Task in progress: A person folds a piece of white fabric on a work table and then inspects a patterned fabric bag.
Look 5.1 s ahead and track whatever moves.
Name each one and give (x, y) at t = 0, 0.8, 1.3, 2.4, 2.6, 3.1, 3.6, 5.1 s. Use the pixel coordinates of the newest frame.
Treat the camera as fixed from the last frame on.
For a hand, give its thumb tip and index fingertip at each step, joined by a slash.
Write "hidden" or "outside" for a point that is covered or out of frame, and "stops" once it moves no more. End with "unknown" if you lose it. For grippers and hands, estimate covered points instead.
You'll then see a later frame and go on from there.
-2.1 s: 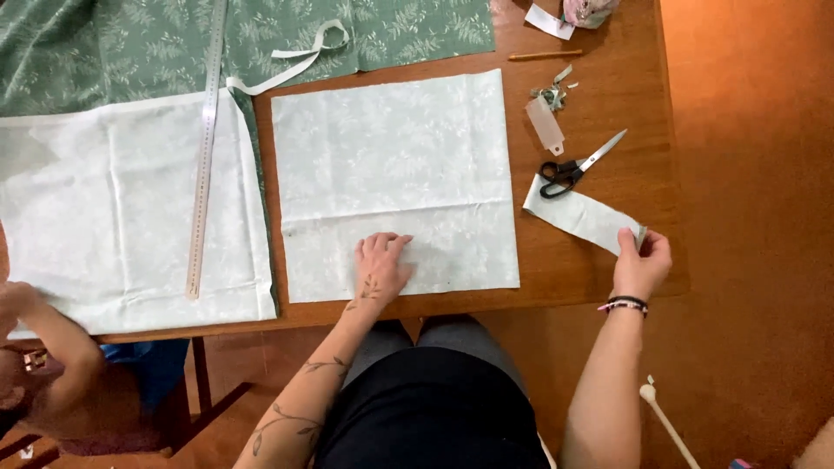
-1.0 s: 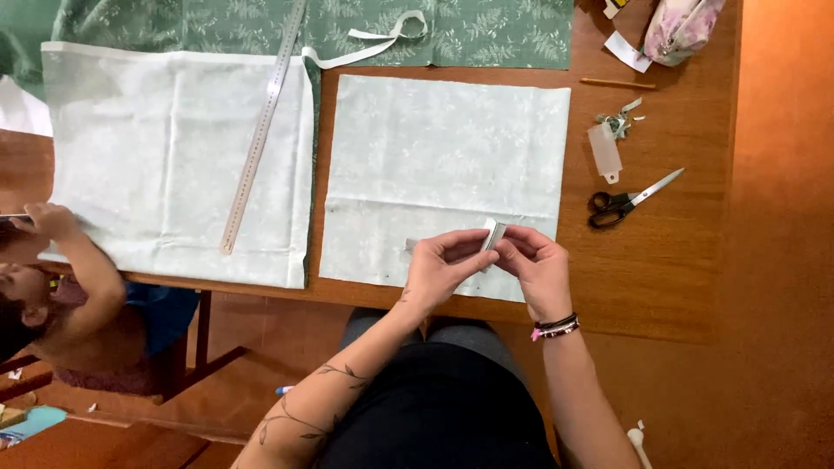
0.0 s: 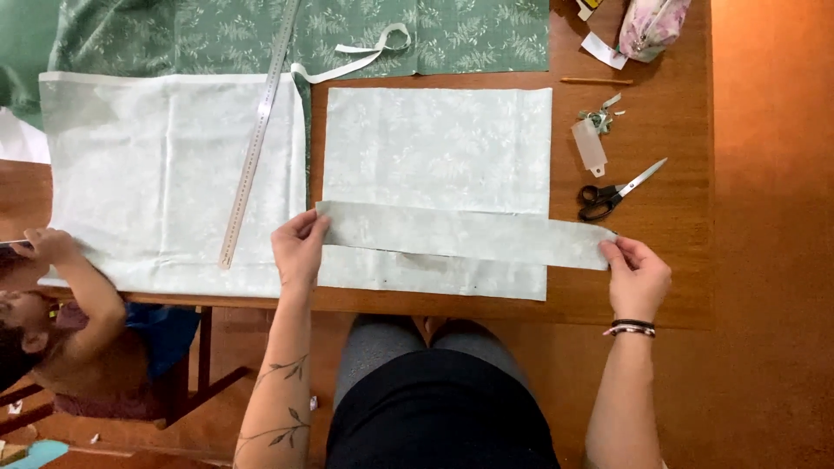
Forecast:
left hand: (330, 217)/(321, 209) (363, 214)/(354, 210) stops
right hand: (600, 245)/(612, 239) (582, 232)/(589, 228) (583, 227)/(593, 223) stops

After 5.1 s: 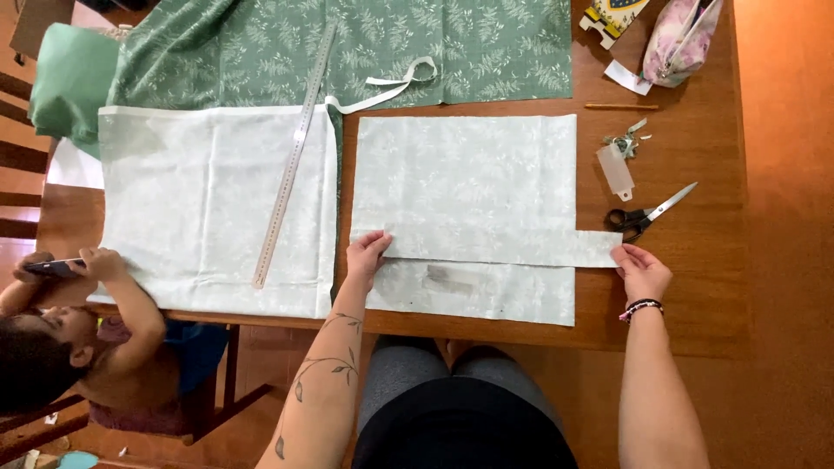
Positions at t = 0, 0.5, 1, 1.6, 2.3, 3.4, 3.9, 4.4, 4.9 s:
pale fabric strip: (499, 246) (499, 246) (491, 249) (557, 236) stops
brown leaf-patterned fabric bag: hidden hidden hidden hidden hidden outside outside (428, 114) (433, 190)
left hand: (392, 237)/(384, 233) (392, 238)/(385, 233) (391, 238)/(384, 233) (307, 199)/(307, 193) (118, 39)/(123, 31) outside (156, 15)/outside (397, 164)/(399, 85) (410, 236)/(407, 212)
right hand: (611, 247)/(625, 245) (611, 249)/(625, 246) (611, 249)/(626, 249) (513, 223)/(518, 223) (337, 178)/(341, 181) (302, 192)/(307, 195) (211, 139)/(239, 87) (379, 189)/(380, 193) (489, 244)/(487, 259)

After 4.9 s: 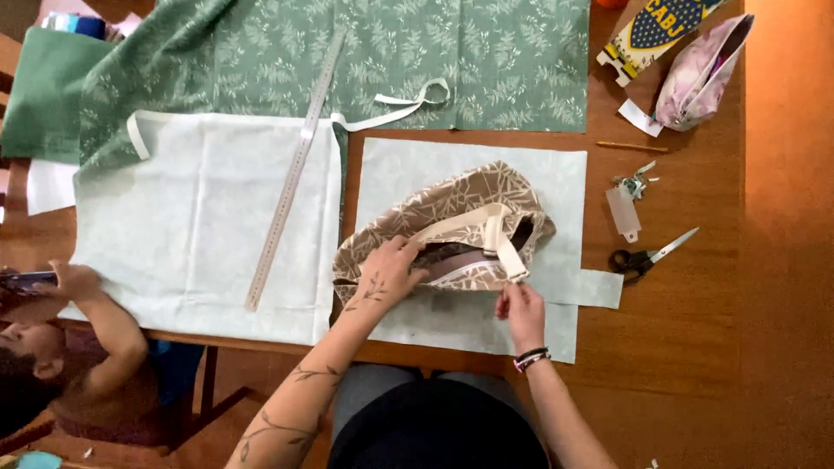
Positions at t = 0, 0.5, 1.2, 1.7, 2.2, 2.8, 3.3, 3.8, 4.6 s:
brown leaf-patterned fabric bag: (450, 228) (444, 239) (445, 251) (443, 249) (437, 280) (431, 286) (430, 286) (433, 290) (438, 291)
left hand: (425, 276)/(422, 250) (414, 280)/(397, 268) (412, 325)/(428, 317) (368, 324)/(350, 306) (312, 305)/(327, 294) (446, 324)/(439, 314) (459, 322)/(455, 315) (432, 311)/(450, 315) (459, 346)/(464, 301)
right hand: (504, 286)/(502, 302) (485, 275)/(508, 243) (534, 297)/(551, 277) (540, 230)/(544, 229) (558, 261)/(543, 272) (466, 301)/(462, 312) (477, 295)/(474, 308) (524, 290)/(511, 314) (501, 302)/(489, 312)

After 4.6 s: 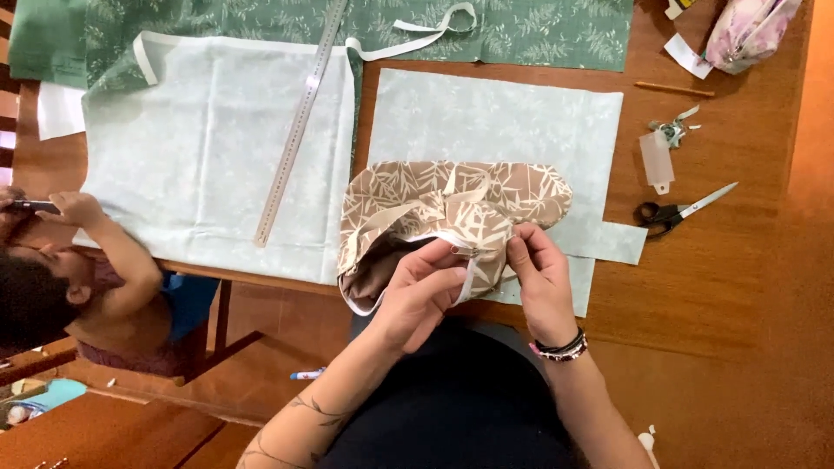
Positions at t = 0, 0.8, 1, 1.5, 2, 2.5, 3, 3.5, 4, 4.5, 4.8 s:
left hand: (467, 274)/(476, 230) (466, 253)/(472, 241) (461, 247)/(467, 243) (467, 268)/(462, 254) (459, 259)/(457, 262) (459, 258)/(455, 262) (463, 259)/(462, 258) (482, 248)/(485, 255) (467, 229)/(471, 230) (440, 232)/(435, 215) (441, 243)/(439, 222)
right hand: (515, 234)/(501, 245) (476, 260)/(470, 244) (480, 259)/(478, 260) (477, 248)/(474, 261) (489, 247)/(482, 262) (486, 256)/(485, 267) (497, 250)/(493, 256) (458, 275)/(461, 275) (529, 248)/(525, 255) (498, 253)/(500, 260) (490, 256)/(493, 264)

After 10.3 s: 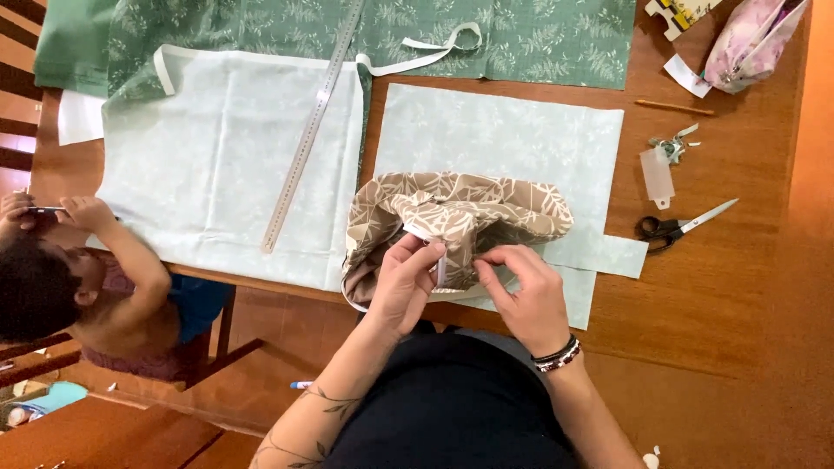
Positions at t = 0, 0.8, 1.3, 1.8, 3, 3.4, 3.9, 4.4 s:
left hand: (448, 245)/(445, 229) (445, 247)/(443, 232) (444, 247)/(443, 230) (443, 249)/(444, 233) (437, 254)/(441, 239) (445, 254)/(448, 242) (456, 256)/(455, 242) (437, 259)/(448, 237)
right hand: (478, 261)/(480, 265) (477, 265)/(479, 267) (477, 265)/(480, 268) (474, 266)/(476, 268) (474, 262)/(489, 238) (479, 261)/(492, 238) (488, 256)/(488, 239) (471, 261)/(475, 259)

